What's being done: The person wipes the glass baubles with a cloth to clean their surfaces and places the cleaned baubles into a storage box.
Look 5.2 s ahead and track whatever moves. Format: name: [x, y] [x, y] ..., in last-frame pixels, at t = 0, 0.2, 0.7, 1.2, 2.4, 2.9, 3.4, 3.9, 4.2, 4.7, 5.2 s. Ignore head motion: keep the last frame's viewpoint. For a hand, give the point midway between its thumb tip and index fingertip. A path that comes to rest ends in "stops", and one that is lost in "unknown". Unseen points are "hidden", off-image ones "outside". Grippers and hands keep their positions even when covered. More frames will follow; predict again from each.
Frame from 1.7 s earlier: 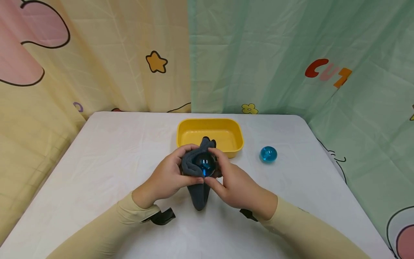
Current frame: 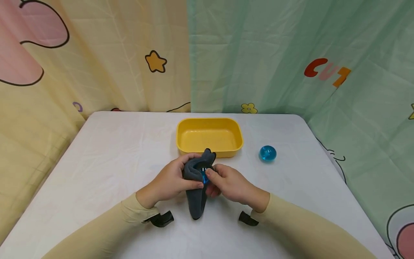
right hand: [204, 177] [203, 173] [204, 174] [202, 169] [202, 172] [204, 169] [203, 171] [202, 169] [200, 172] [202, 168] [202, 172]

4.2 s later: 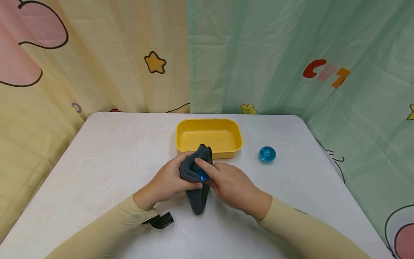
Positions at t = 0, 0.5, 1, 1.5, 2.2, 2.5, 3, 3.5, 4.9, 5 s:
dark gray cloth: [195, 178] [195, 178] [195, 179] [195, 178] [196, 179] [194, 173] [194, 174] [195, 178] [170, 172] [169, 172]
blue glass bauble: [202, 172] [202, 170] [203, 171] [202, 171] [204, 171] [202, 167] [203, 167] [204, 171] [207, 133] [206, 132]
left hand: [199, 168] [200, 169] [200, 170] [199, 169] [201, 167] [200, 164] [201, 165] [201, 167] [169, 157] [168, 157]
right hand: [200, 173] [202, 168] [201, 173] [202, 172] [204, 169] [202, 169] [203, 169] [202, 171] [205, 133] [203, 132]

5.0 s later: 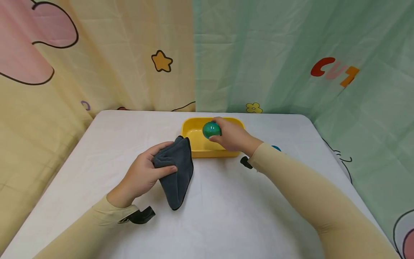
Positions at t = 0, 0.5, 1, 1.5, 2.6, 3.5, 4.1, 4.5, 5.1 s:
dark gray cloth: [175, 170] [177, 170] [177, 171] [178, 172] [179, 173] [181, 172] [182, 173] [187, 172] [197, 179]
blue glass bauble: [212, 130] [199, 127] [197, 132] [198, 136] [200, 137] [205, 136] stops
blue glass bauble: [276, 149] [276, 149] [276, 149] [276, 149] hidden [272, 153] [273, 154] [248, 158] [215, 166]
left hand: [174, 155] [175, 156] [177, 157] [177, 158] [179, 159] [182, 158] [183, 159] [187, 159] [202, 165]
right hand: [209, 130] [196, 127] [194, 132] [195, 136] [197, 135] [269, 154] [269, 155] [242, 162] [205, 170]

